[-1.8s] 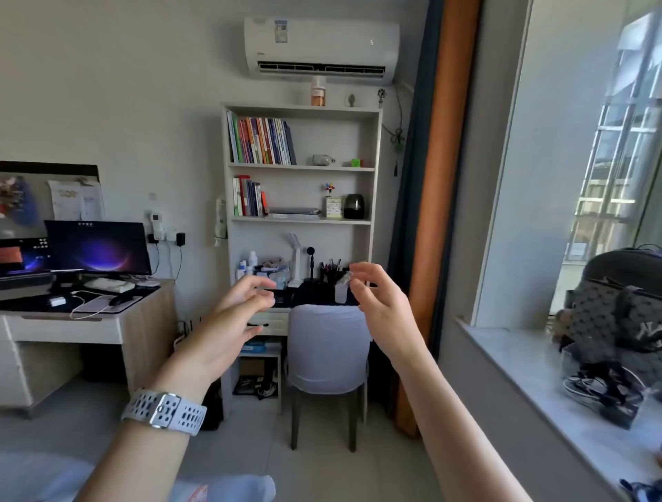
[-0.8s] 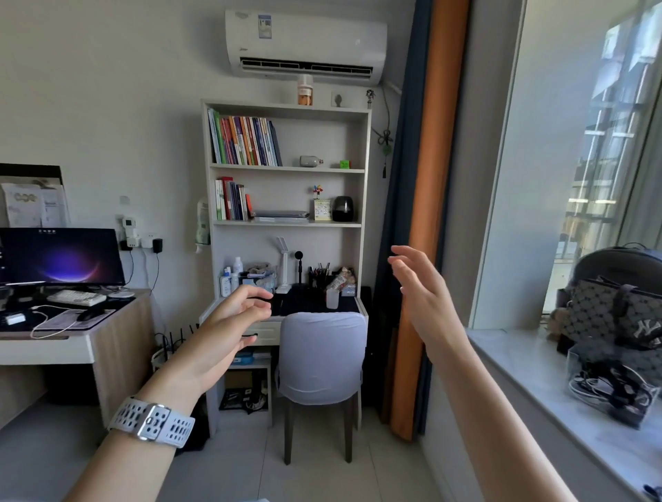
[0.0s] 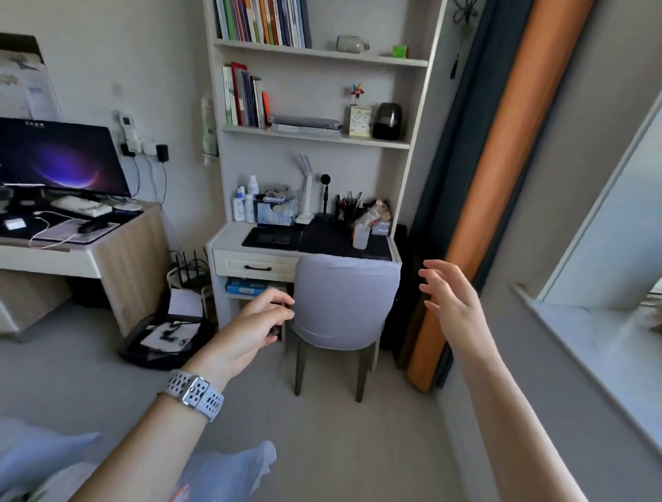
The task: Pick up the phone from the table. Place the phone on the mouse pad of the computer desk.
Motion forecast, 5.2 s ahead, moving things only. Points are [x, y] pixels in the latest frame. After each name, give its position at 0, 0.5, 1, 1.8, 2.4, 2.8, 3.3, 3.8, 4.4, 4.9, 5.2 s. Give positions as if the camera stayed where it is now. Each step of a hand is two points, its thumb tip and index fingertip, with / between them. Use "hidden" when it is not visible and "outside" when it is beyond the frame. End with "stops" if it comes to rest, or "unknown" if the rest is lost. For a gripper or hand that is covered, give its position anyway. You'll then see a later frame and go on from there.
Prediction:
black smartphone: [273, 238] [273, 238] [273, 238] [273, 238] [275, 238] [275, 239] [277, 241] [281, 190] [275, 174] [267, 169] [265, 168]
left hand: [292, 311]/[296, 305] [285, 258]/[289, 255] [269, 216]/[271, 214] [260, 223]/[258, 223] [266, 245]/[267, 233] [268, 246]/[270, 234] [269, 245]/[273, 235] [272, 196]/[275, 186] [267, 184]/[269, 169] stops
right hand: [429, 269]/[419, 259] [375, 226]/[370, 222] [323, 194]/[319, 191] [281, 209]/[282, 208] [284, 242]/[289, 233] [285, 244]/[289, 230] [283, 246]/[285, 236] [284, 195]/[288, 185] [279, 179]/[278, 165] [264, 168]/[263, 155] [263, 167]/[260, 152]

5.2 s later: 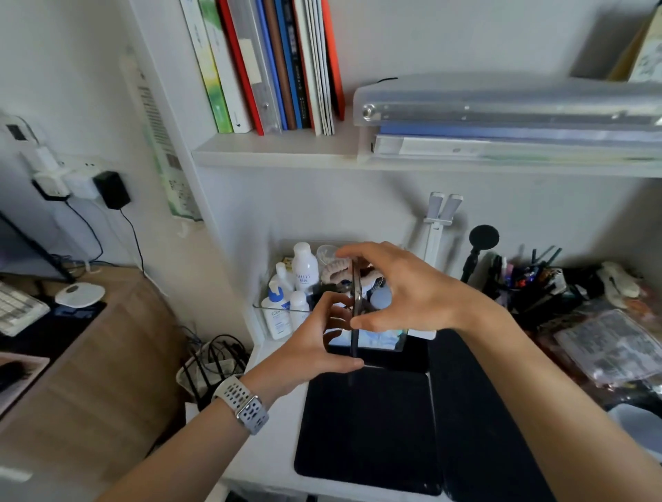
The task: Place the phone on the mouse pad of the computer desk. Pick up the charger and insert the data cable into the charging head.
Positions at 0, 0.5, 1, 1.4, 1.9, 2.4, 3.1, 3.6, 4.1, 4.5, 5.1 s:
black smartphone: [356, 305] [314, 296] [55, 384] outside outside outside outside outside outside outside outside
left hand: [364, 365]/[356, 306] [293, 329]/[288, 271] [63, 429]/[40, 349] outside outside outside outside outside outside outside outside
right hand: [352, 321]/[335, 251] [340, 315]/[318, 258] [124, 395]/[92, 329] outside outside outside outside outside outside outside outside

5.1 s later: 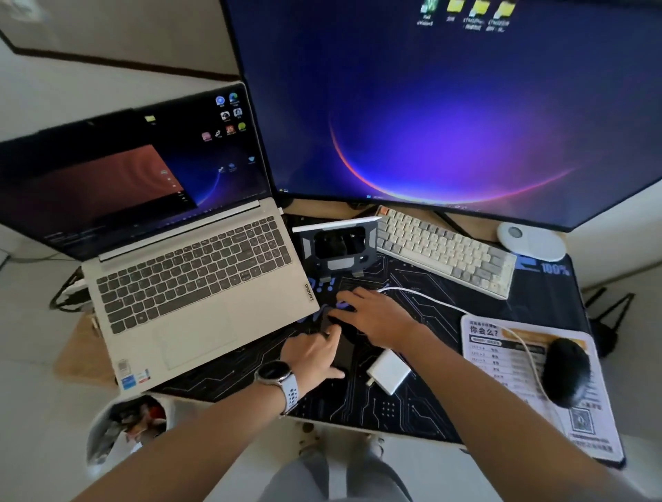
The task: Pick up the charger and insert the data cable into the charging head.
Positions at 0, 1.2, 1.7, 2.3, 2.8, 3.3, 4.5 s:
black smartphone: [339, 342] [359, 350] stops
white USB charger block: [389, 372] [440, 313] [519, 195] [500, 158] [476, 158] [516, 152] [511, 157]
white USB charging cable: [517, 340] [517, 340] [517, 340] [517, 340] [527, 337] [473, 366] [501, 382]
left hand: [342, 366]/[329, 322] [441, 330]/[441, 290] [526, 228]/[536, 141] [497, 195]/[522, 96] [478, 195]/[487, 105] [513, 193]/[539, 98] [507, 200]/[532, 103]
right hand: [365, 323]/[331, 308] [467, 290]/[455, 259] [450, 264]/[439, 240] [403, 322]/[401, 306] [413, 310]/[406, 307] [440, 239]/[443, 236] [474, 209]/[485, 203]

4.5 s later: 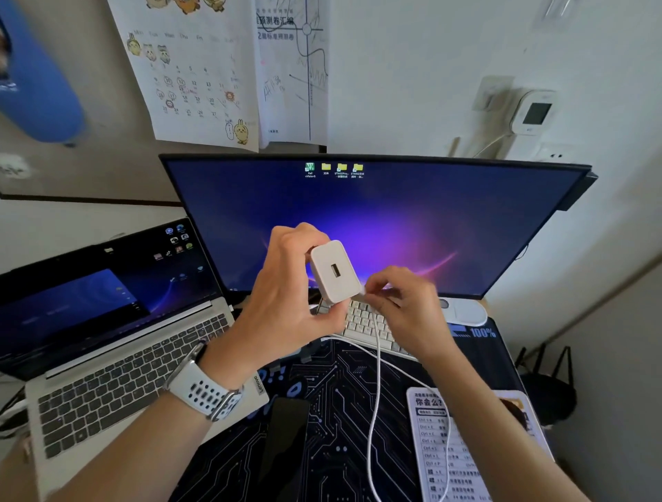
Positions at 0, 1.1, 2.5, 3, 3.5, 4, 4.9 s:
white USB charger block: [333, 271] [285, 344] [362, 262] [397, 227] [385, 171] [372, 196] [386, 191]
white USB charging cable: [372, 440] [363, 435] [425, 364] [535, 435] [590, 466] [566, 458] [507, 404]
left hand: [348, 296]/[335, 241] [293, 363]/[282, 316] [367, 284]/[363, 228] [402, 254]/[403, 188] [374, 203]/[389, 124] [347, 204]/[383, 177] [382, 219]/[354, 133]
right hand: [361, 296]/[363, 293] [326, 347]/[326, 336] [400, 243]/[401, 240] [456, 218]/[463, 206] [415, 200]/[410, 196] [392, 204]/[394, 215] [407, 221]/[402, 226]

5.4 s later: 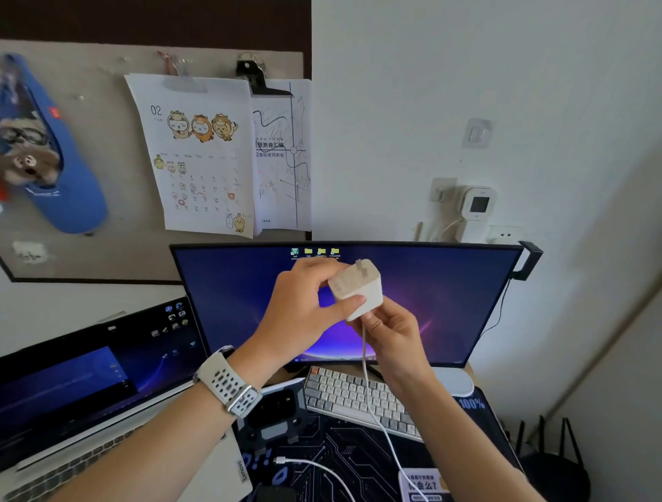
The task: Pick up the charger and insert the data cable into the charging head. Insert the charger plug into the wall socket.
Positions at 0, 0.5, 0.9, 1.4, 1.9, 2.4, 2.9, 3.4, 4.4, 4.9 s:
white USB charger block: [357, 289] [366, 293] [372, 301] [467, 232] [615, 171] [589, 204] [528, 228] [510, 229] [502, 238] [508, 233]
white USB charging cable: [385, 433] [386, 442] [357, 444] [344, 388] [454, 309] [513, 281] [506, 296] [504, 302] [490, 308] [491, 275]
left hand: [363, 299]/[357, 273] [374, 304]/[367, 271] [380, 296]/[368, 286] [385, 329]/[383, 335] [468, 306]/[467, 321] [513, 282]/[525, 280] [508, 294]/[523, 285] [500, 296]/[517, 288] [484, 303]/[498, 299] [481, 284]/[487, 285]
right hand: [357, 309]/[348, 300] [378, 304]/[381, 268] [369, 305]/[378, 275] [466, 240]/[496, 214] [603, 186]/[615, 136] [599, 206]/[570, 199] [529, 221]/[526, 223] [523, 220]/[513, 225] [513, 223]/[502, 227] [509, 208]/[498, 211]

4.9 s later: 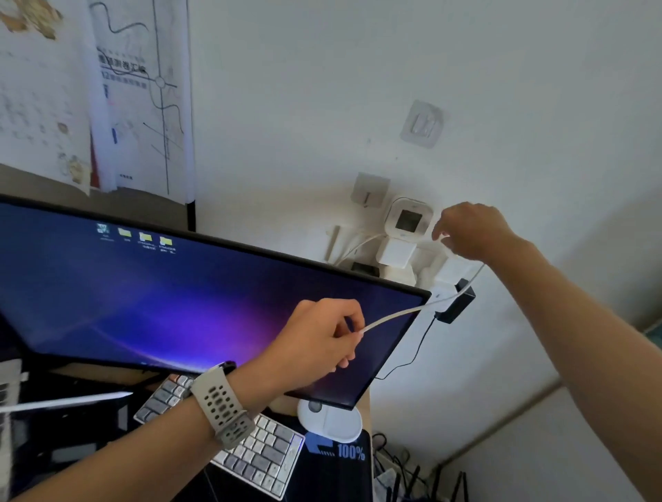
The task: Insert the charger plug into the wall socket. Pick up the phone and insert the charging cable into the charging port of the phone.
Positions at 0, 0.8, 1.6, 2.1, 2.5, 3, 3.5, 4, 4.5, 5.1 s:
white USB charging cable: [370, 326] [299, 361] [300, 395] [361, 464] [343, 448] [366, 452] [318, 427] [281, 449] [282, 485] [269, 480]
left hand: [355, 334]/[359, 340] [283, 376]/[290, 373] [133, 496]/[133, 491] [125, 467]/[109, 479] [158, 474]/[155, 484] [132, 442]/[133, 444] [130, 426]/[128, 426] [131, 415]/[130, 416] [121, 435]/[115, 449] outside
right hand: [443, 235]/[431, 236] [334, 350]/[333, 344] [181, 473]/[181, 475] [259, 450]/[267, 445] outside/[181, 489] [236, 469]/outside [167, 451]/[151, 479] [107, 474]/outside [116, 436]/[112, 423] outside/[96, 499]

